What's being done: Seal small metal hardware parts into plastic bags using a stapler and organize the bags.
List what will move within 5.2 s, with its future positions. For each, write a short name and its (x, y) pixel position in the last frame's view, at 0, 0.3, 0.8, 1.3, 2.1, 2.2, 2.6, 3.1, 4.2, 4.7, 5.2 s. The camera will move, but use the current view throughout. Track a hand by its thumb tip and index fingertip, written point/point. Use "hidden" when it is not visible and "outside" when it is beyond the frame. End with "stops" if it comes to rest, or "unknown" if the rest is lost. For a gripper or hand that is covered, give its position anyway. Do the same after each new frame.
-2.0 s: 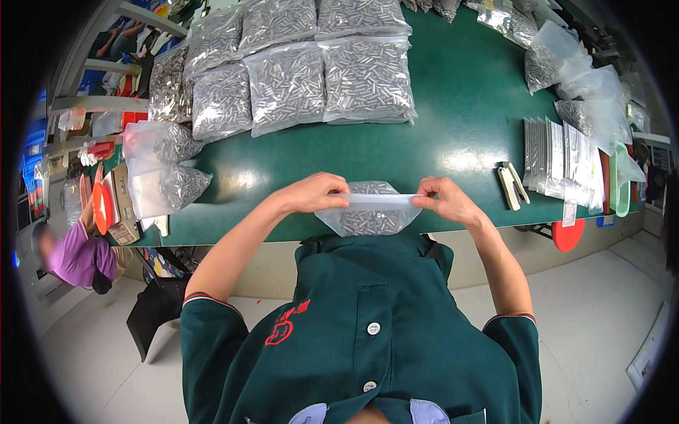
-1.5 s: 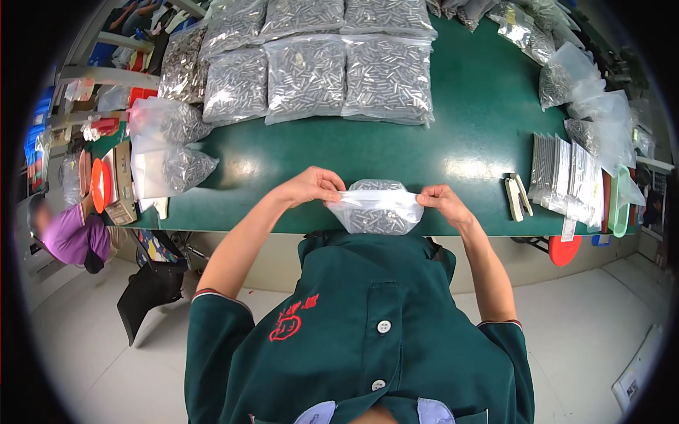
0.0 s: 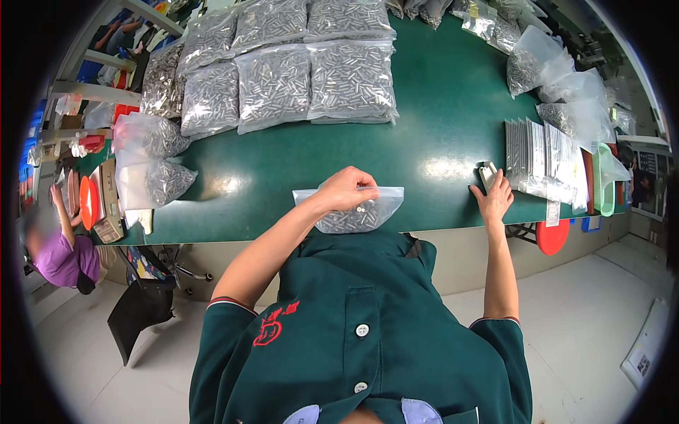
beige stapler: (489, 176) (490, 170) (419, 166) (400, 168) (399, 167) (397, 166) (401, 167) (372, 169) (370, 167) (332, 169) (329, 170)
left hand: (371, 195)/(369, 197) (374, 195)/(372, 195) (377, 194)/(375, 190) (378, 195)/(379, 191) (395, 211)/(386, 192) (392, 208)/(383, 192) (357, 197)/(358, 193) (357, 193)/(355, 179) (318, 195)/(321, 191) (321, 194)/(318, 176) (332, 214)/(324, 192)
right hand: (472, 188)/(500, 170) (488, 168)/(490, 163) (417, 150)/(424, 145) (399, 159)/(406, 153) (401, 148)/(403, 154) (398, 146)/(400, 151) (400, 148)/(403, 154) (369, 150)/(376, 154) (369, 145)/(373, 152) (333, 148)/(341, 153) (332, 148)/(336, 159)

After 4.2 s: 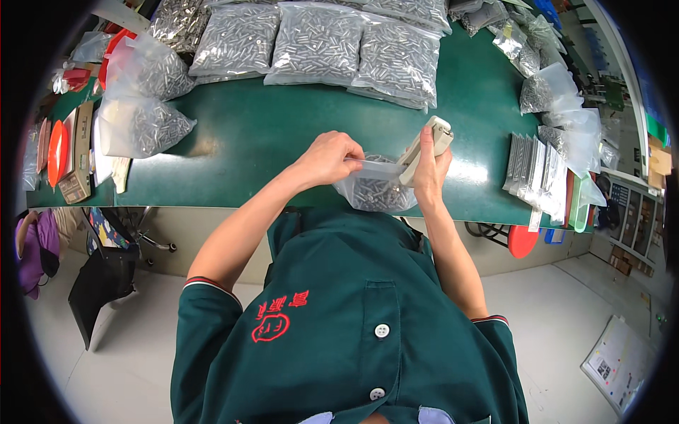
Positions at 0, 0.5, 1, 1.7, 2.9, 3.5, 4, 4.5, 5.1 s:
clear plastic bag of metal pins: (378, 187) (379, 188) (382, 189) (377, 185) (381, 188) (384, 183) (379, 183) (367, 141) (370, 165)
beige stapler: (424, 149) (393, 142) (393, 143) (393, 140) (354, 131) (476, 148) (474, 168) stops
left hand: (354, 166)/(355, 163) (358, 166)/(359, 146) (369, 189)/(357, 164) (337, 165)/(333, 162) (342, 178)/(328, 164) (353, 173)/(351, 163) (344, 184)/(348, 183) (340, 121)/(325, 124) (364, 168)/(341, 153)
right hand: (420, 128)/(416, 135) (388, 121)/(387, 128) (390, 121)/(384, 133) (389, 119)/(387, 125) (353, 108)/(350, 120) (461, 147)/(479, 149) (414, 198)/(418, 178) (395, 124)/(393, 124) (380, 165)/(390, 144)

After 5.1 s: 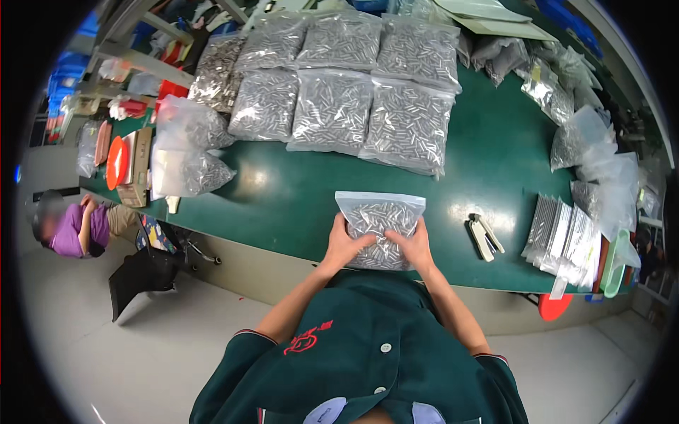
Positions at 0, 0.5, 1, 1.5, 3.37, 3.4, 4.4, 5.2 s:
clear plastic bag of metal pins: (379, 229) (385, 227) (386, 220) (338, 194) (272, 103) (269, 103) (258, 105) (272, 102)
left hand: (370, 231)/(354, 215) (357, 213)/(345, 222) (370, 223)/(365, 229) (295, 209)/(301, 202) (283, 79)/(260, 60) (277, 83)/(256, 63) (266, 159)/(275, 161) (266, 140)/(270, 142)
right hand: (387, 229)/(401, 209) (410, 216)/(420, 219) (398, 232)/(393, 229) (341, 210)/(347, 210) (332, 155)/(335, 143) (336, 160)/(340, 149) (369, 197)/(367, 194) (281, 141)/(276, 145)

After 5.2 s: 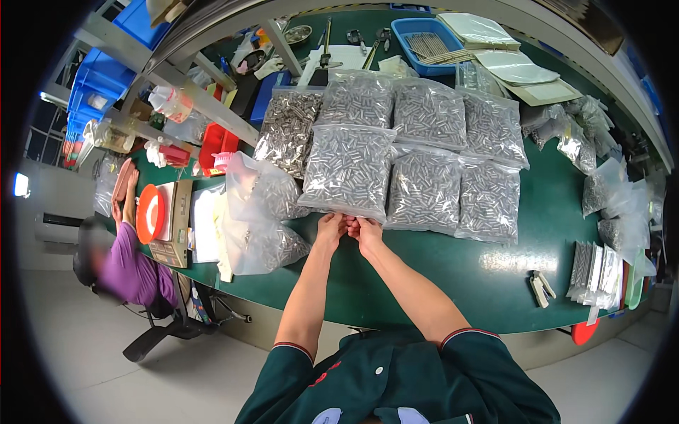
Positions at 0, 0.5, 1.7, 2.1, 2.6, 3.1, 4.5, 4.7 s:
left hand: (338, 211)/(342, 214) (337, 213)/(340, 215) (331, 214)/(335, 219) (327, 218)/(332, 224) (321, 198)/(334, 213) (339, 204)/(333, 215) (378, 217)/(368, 198) (379, 268)/(370, 255)
right hand: (356, 214)/(352, 218) (356, 213)/(352, 219) (359, 218)/(355, 222) (352, 228)/(347, 235) (357, 216)/(346, 227) (356, 235)/(349, 244) (607, 188)/(609, 184) (600, 190)/(603, 191)

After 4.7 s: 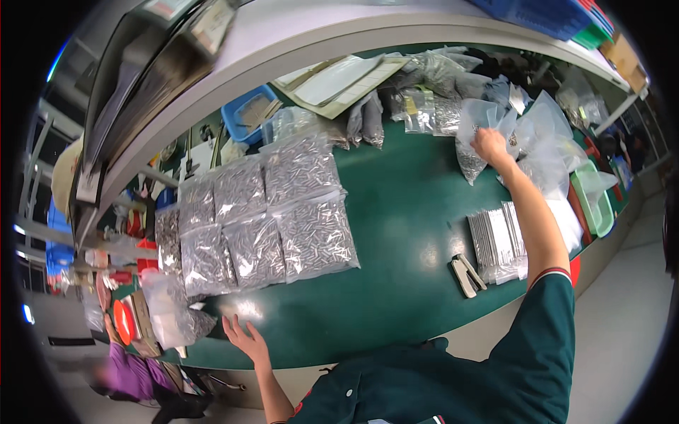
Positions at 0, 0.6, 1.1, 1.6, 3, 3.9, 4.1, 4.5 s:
translucent plastic bag of metal pins: (477, 140) (402, 251) (366, 346) (319, 357) stops
left hand: (243, 323)/(231, 316) (354, 264)/(342, 245) (332, 323)/(336, 320) (286, 348)/(287, 345) (295, 367)/(301, 357) (293, 372)/(285, 368) (296, 368)/(288, 366) (299, 366)/(295, 360)
right hand: (472, 143)/(478, 142) (412, 274)/(422, 276) (415, 349)/(420, 348) (367, 359)/(372, 356) (362, 348)/(356, 346) (381, 356)/(374, 355) (377, 355)/(373, 355) (370, 356)/(364, 355)

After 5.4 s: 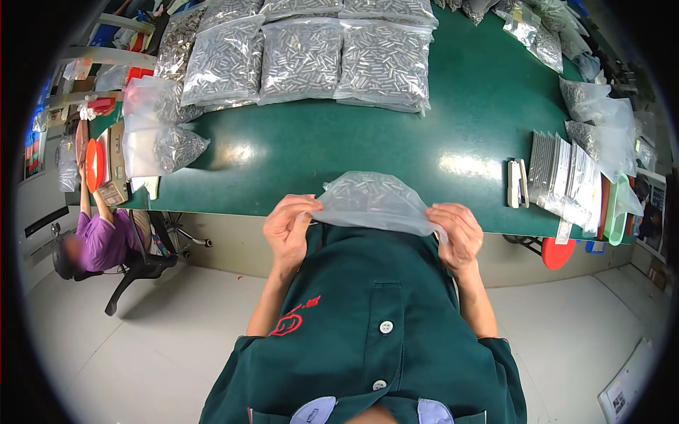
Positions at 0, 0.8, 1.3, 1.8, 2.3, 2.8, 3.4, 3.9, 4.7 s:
translucent plastic bag of metal pins: (372, 202) (372, 187) (370, 187) (372, 183) stops
left hand: (308, 208)/(313, 208) (324, 158)/(327, 172) (322, 161)/(324, 174) (293, 156)/(313, 166) (324, 156)/(327, 173) (338, 156)/(344, 130) (354, 170)/(360, 148) (336, 173)/(330, 164) (355, 173)/(356, 156)
right hand: (436, 219)/(430, 216) (417, 168)/(414, 182) (411, 169)/(409, 177) (429, 169)/(422, 180) (416, 160)/(411, 169) (400, 164)/(401, 144) (392, 175)/(387, 153) (413, 181)/(419, 174) (394, 176)/(384, 150)

